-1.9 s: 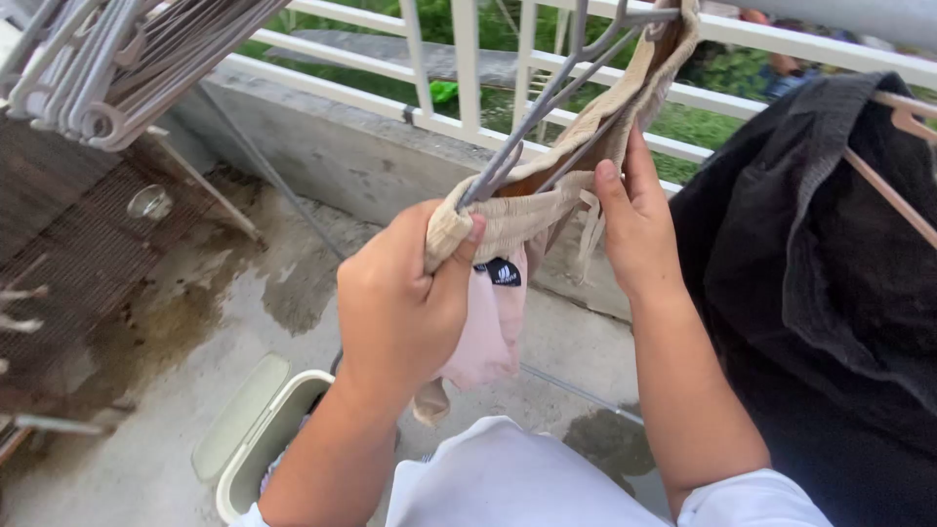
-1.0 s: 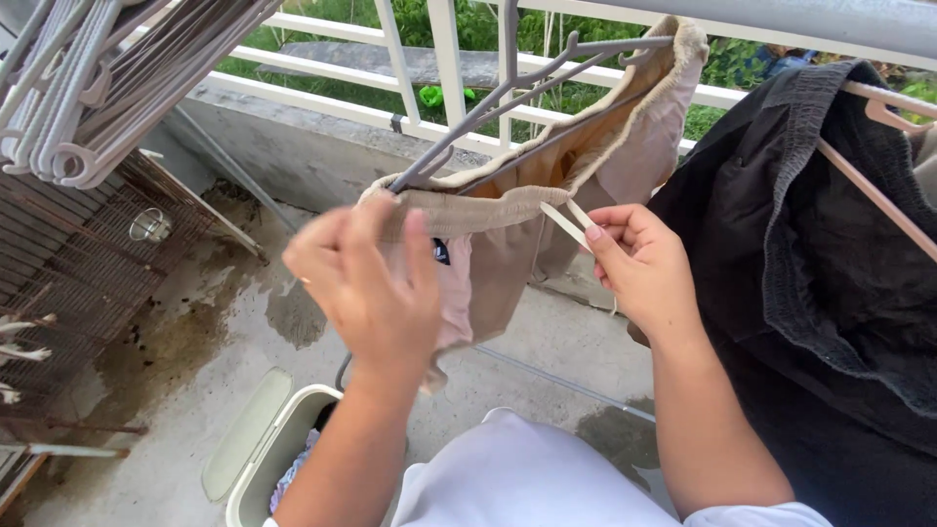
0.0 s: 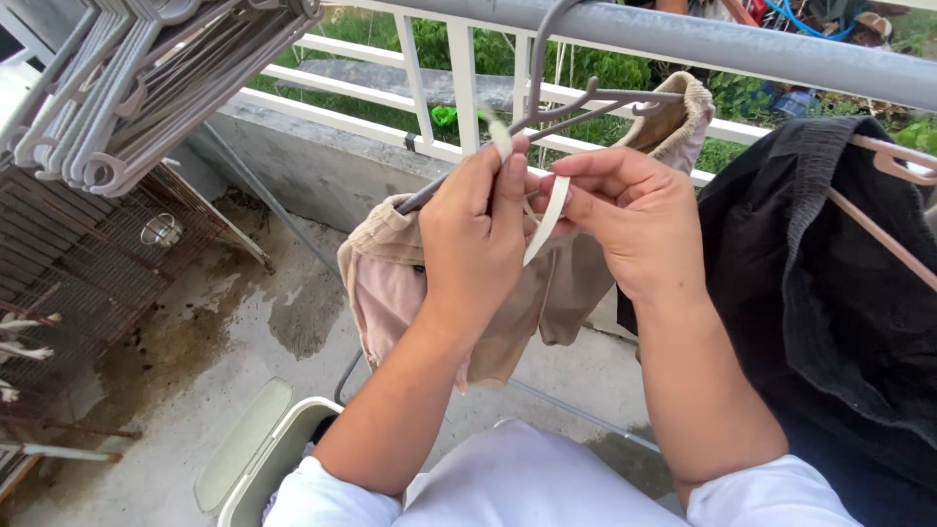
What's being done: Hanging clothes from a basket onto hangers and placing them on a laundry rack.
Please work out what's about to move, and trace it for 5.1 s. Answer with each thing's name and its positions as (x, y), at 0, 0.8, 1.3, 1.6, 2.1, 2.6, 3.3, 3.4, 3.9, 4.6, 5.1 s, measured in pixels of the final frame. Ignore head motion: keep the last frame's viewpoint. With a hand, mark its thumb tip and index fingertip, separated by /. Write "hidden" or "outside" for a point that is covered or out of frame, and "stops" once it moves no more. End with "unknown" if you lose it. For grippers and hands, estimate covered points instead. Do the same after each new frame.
beige drawstring shorts: (539, 285) (545, 209) (533, 219) (531, 222) (540, 221) (534, 221) (544, 228) (546, 218) (543, 222) (528, 262) (521, 246)
left hand: (520, 161)/(523, 145) (522, 88)/(519, 101) (514, 64)/(515, 86) (530, 77)/(534, 96) (530, 58)/(526, 93) (483, 90)/(498, 88) (550, 123)/(558, 94) (545, 123)/(550, 107) (550, 102)/(546, 125) (569, 78)/(578, 78) (572, 45)/(574, 57)
right hand: (559, 194)/(557, 169) (590, 84)/(606, 82) (544, 71)/(542, 55) (545, 86)/(531, 67) (546, 87)/(534, 62) (552, 98)/(550, 69) (563, 111)/(568, 90) (565, 120)/(569, 105) (557, 120)/(561, 111) (579, 109)/(609, 113) (566, 94)/(555, 111)

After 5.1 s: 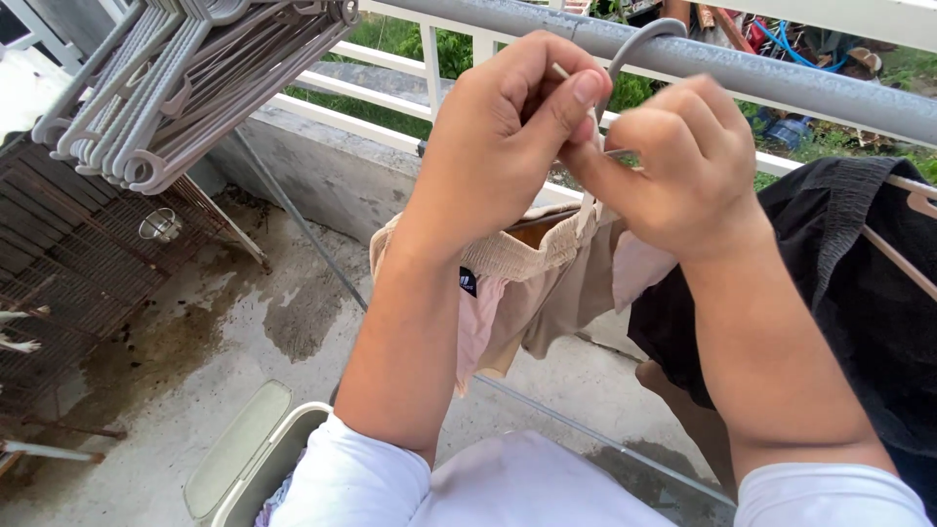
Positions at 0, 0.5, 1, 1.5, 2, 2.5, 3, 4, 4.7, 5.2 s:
beige drawstring shorts: (539, 278) (554, 290) (584, 293) (600, 278) (591, 274) (586, 266) (576, 274) (601, 272) (609, 259) (539, 265)
grey plastic hanger: (608, 95) (608, 95) (608, 95) (608, 95) (608, 95) (608, 95) (608, 95) (608, 95) (608, 95) (569, 118)
left hand: (598, 80)/(598, 90) (589, 140)/(603, 123) (595, 145)/(601, 132) (617, 183)/(617, 171) (610, 164)/(618, 147) (592, 173)/(584, 165) (599, 148)/(593, 130) (617, 160)/(605, 155) (633, 176)/(625, 114) (494, 261)/(495, 210)
right hand: (587, 125)/(577, 144) (636, 210)/(620, 194) (631, 171)/(647, 180) (653, 170)/(686, 173) (677, 150)/(630, 138) (621, 177)/(609, 151) (609, 170)/(609, 158) (643, 146)/(646, 154) (685, 167)/(695, 171) (587, 212)/(619, 182)

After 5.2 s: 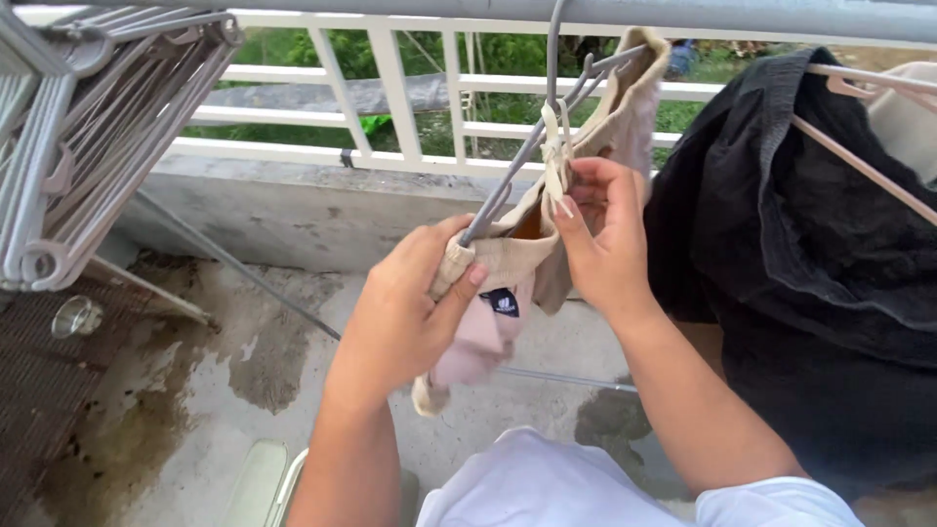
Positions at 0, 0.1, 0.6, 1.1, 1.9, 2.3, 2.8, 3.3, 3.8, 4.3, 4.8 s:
beige drawstring shorts: (520, 263) (525, 271) (564, 263) (597, 231) (626, 224) (609, 322) stops
grey plastic hanger: (548, 120) (542, 135) (520, 165) (658, 135) outside hidden hidden hidden hidden hidden hidden
left hand: (488, 275)/(476, 224) (491, 280)/(476, 225) (495, 316)/(488, 253) (699, 337)/(666, 248) outside/(831, 271) (537, 506)/(524, 483) outside outside outside outside outside
right hand: (557, 202)/(579, 167) (564, 192)/(579, 158) (570, 148)/(581, 142) (748, 226)/(703, 176) outside/(909, 302) (559, 516)/(548, 500) outside/(435, 523) (456, 500)/(463, 492) (397, 517)/(404, 506) (408, 516)/(408, 501) outside

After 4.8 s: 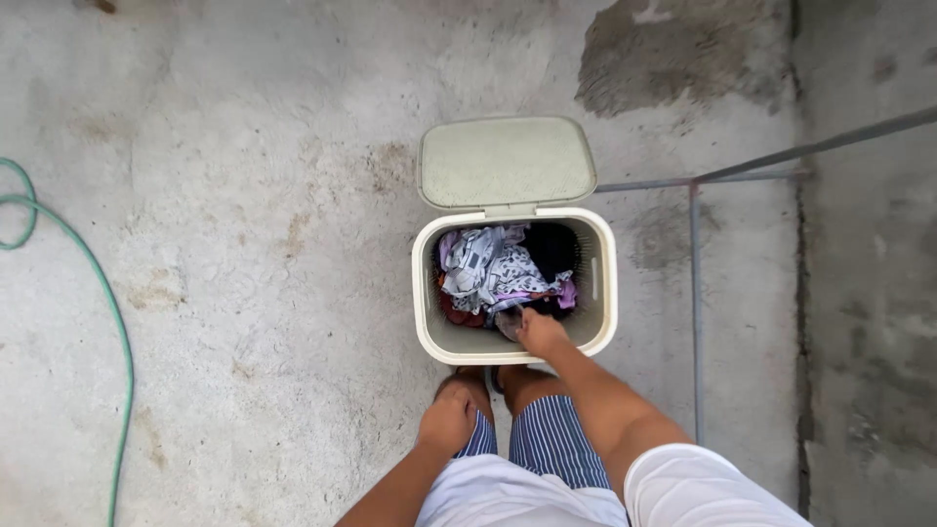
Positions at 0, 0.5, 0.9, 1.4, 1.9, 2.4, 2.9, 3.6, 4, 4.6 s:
brown shorts with black pockets: (512, 319) (522, 335) (521, 339) (530, 330) (550, 403) (544, 385) (523, 384) (558, 371) (513, 474) outside
left hand: (473, 404)/(466, 404) (437, 416)/(432, 407) (472, 390)/(468, 372) (497, 348)/(496, 352) (530, 403)/(518, 394) (532, 477)/(520, 448) (425, 408)/(424, 387) (354, 304)/(381, 292) (439, 519)/(466, 466) (374, 381)/(406, 354)
right hand: (520, 330)/(528, 326) (525, 351)/(534, 357) (498, 385)/(512, 385) (465, 454)/(470, 399) (590, 367)/(584, 377) (585, 343)/(596, 329) (627, 353)/(619, 339) (726, 405)/(712, 374) (642, 502)/(639, 464) outside

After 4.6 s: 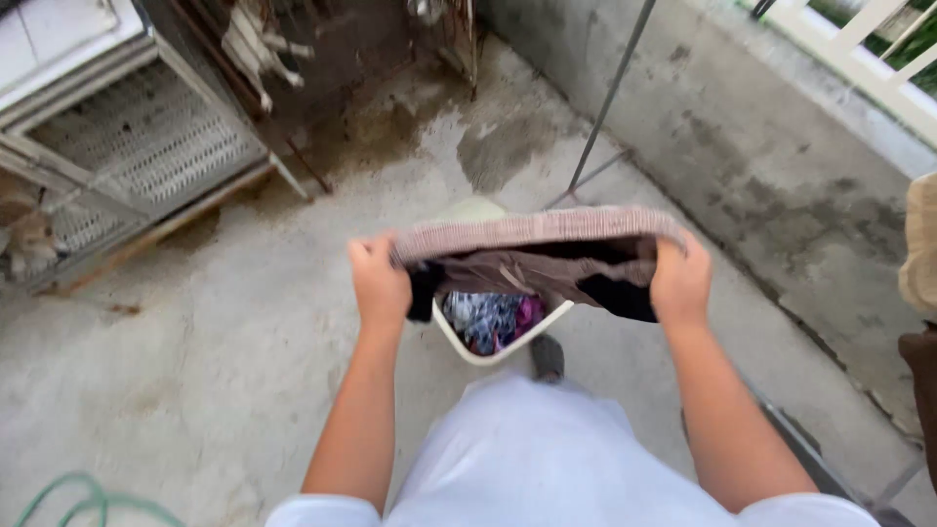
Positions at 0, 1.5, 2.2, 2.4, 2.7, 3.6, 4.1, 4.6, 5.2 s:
brown shorts with black pockets: (530, 263) (641, 262) (662, 294) (645, 278) (628, 235) (727, 81) (734, 81) (646, 158) (653, 187)
light grey plastic hanger: hidden hidden hidden hidden hidden outside outside outside (846, 150)
left hand: (395, 270)/(399, 243) (518, 227)/(528, 208) (567, 253)/(562, 255) (580, 255)/(572, 254) (595, 194)/(590, 208) (697, 46)/(674, 74) (713, 48)/(687, 77) (630, 112)/(607, 135) (661, 124)/(644, 129)
right hand: (641, 246)/(632, 240) (787, 234)/(773, 216) (777, 249)/(758, 238) (746, 260)/(731, 257) (688, 262)/(675, 248) outside outside (778, 27)/(743, 43) (782, 185)/(761, 186)

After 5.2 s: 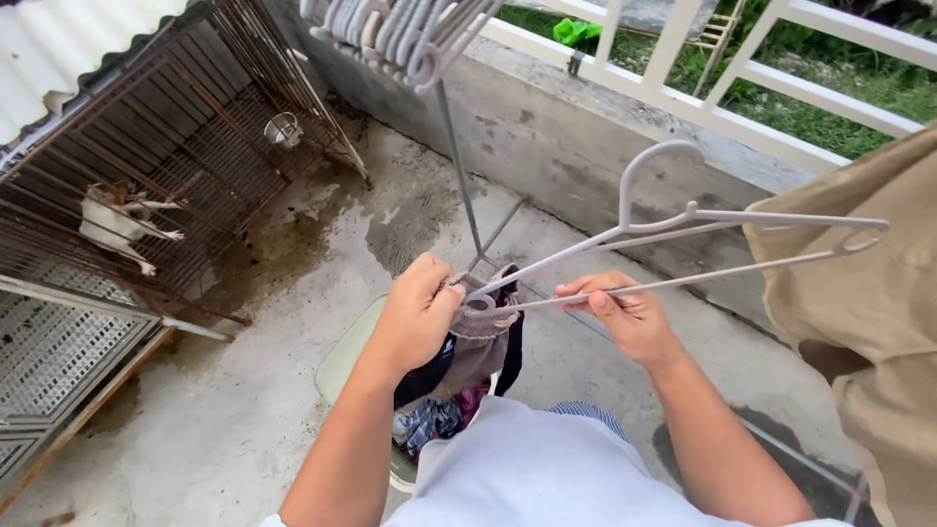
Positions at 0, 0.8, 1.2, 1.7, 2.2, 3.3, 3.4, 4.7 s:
brown shorts with black pockets: (471, 351) (676, 477) (625, 439) (574, 415) (607, 416) (629, 429) (627, 429) (633, 406)
light grey plastic hanger: (637, 252) (742, 342) (716, 319) (646, 339) (579, 369) (671, 335) (665, 335) (632, 354)
left hand: (458, 291)/(448, 294) (667, 398)/(640, 379) (673, 372)/(635, 373) (612, 388)/(569, 394) (545, 407)/(520, 405) (521, 412)/(516, 343) (524, 414)/(523, 351) (551, 400)/(541, 389)
right hand: (597, 296)/(582, 298) (645, 363)/(630, 362) (644, 353)/(635, 354) (624, 369)/(606, 350) (735, 344)/(696, 322) (788, 319)/(823, 333) (787, 312)/(821, 329) (685, 413)/(729, 393)

